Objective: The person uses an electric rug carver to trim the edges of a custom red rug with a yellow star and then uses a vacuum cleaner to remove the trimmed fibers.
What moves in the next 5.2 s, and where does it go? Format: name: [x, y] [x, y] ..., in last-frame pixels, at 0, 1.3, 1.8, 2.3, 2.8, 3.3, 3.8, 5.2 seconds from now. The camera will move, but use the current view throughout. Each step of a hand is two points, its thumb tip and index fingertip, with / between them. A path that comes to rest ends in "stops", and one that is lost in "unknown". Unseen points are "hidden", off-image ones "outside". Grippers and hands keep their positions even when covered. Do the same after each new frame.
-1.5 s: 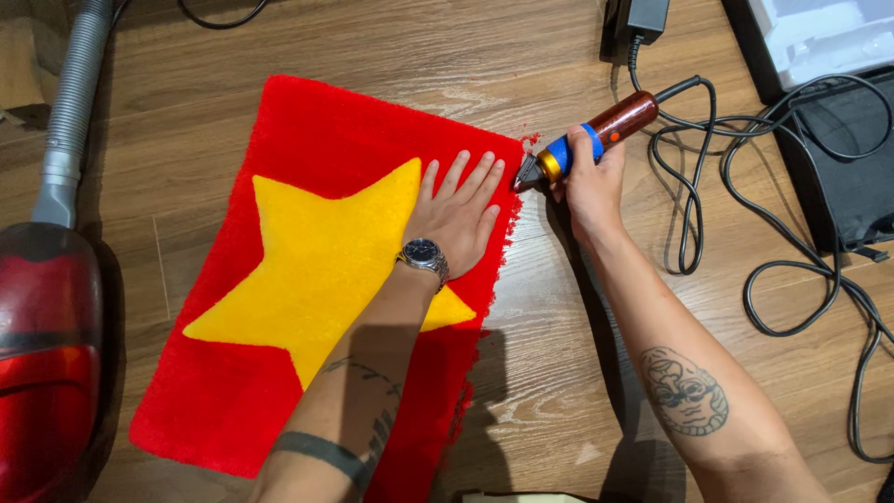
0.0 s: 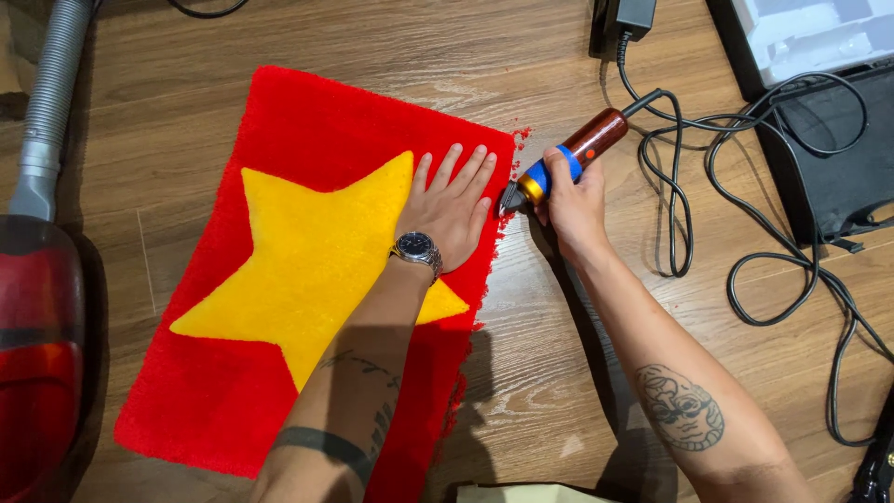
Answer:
electric rug carver with blue band: [564, 162] [563, 167] [587, 152] [568, 158] [558, 182] [568, 180] [560, 194] [549, 223]
right hand: [553, 146]/[563, 153] [549, 149]/[564, 159] [580, 131]/[592, 143] [556, 137]/[570, 148] [547, 163]/[561, 170] [560, 161]/[573, 170] [550, 176]/[562, 185] [537, 209]/[548, 215]

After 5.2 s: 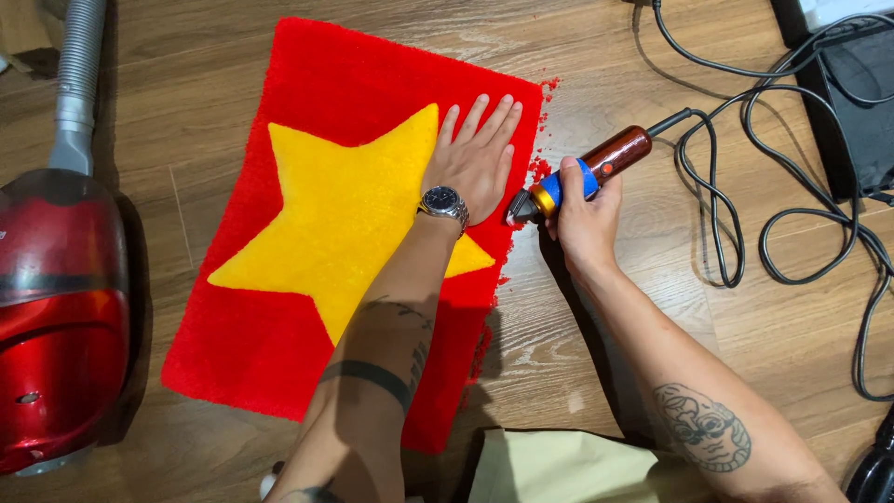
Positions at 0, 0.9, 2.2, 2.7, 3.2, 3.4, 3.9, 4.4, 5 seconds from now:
electric rug carver with blue band: [580, 173] [576, 179] [584, 190] [569, 207] [581, 208] [575, 205] [580, 201] [568, 198] [585, 207]
red rug with yellow star: [352, 228] [352, 228] [352, 228] [352, 228] [352, 228] [352, 228] [352, 228] [352, 228] [365, 212]
left hand: [509, 149]/[517, 104] [508, 149]/[515, 105] [482, 274]/[484, 226] [478, 277]/[484, 230] [480, 277]/[486, 230] [480, 276]/[487, 229] [480, 274]/[483, 227] [482, 273]/[482, 223] [485, 244]/[482, 196]
right hand: [568, 158]/[578, 166] [566, 161]/[578, 169] [577, 170]/[588, 179] [561, 190]/[572, 199] [571, 188]/[584, 197] [567, 187]/[580, 197] [569, 183]/[584, 196] [554, 182]/[579, 190] [571, 187]/[593, 195]

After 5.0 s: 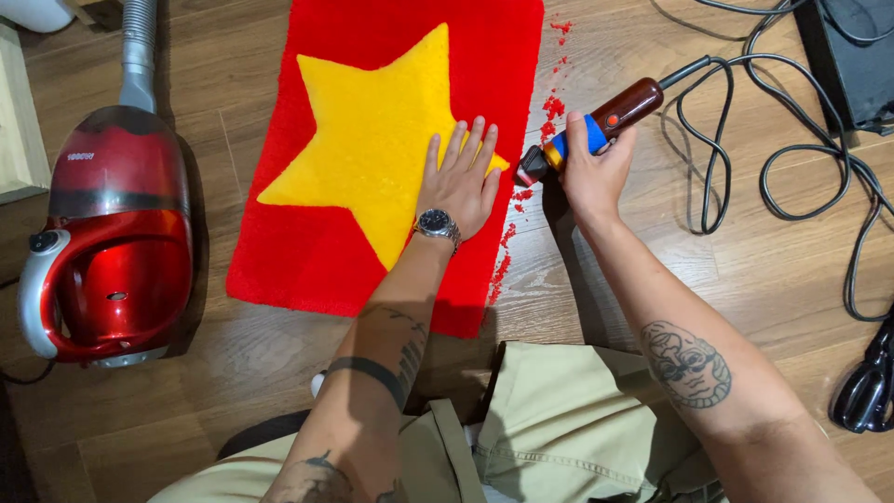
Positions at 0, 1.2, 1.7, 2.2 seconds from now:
right hand: [575, 113]/[597, 122] [571, 111]/[588, 122] [575, 117]/[586, 125] [568, 126]/[578, 133]

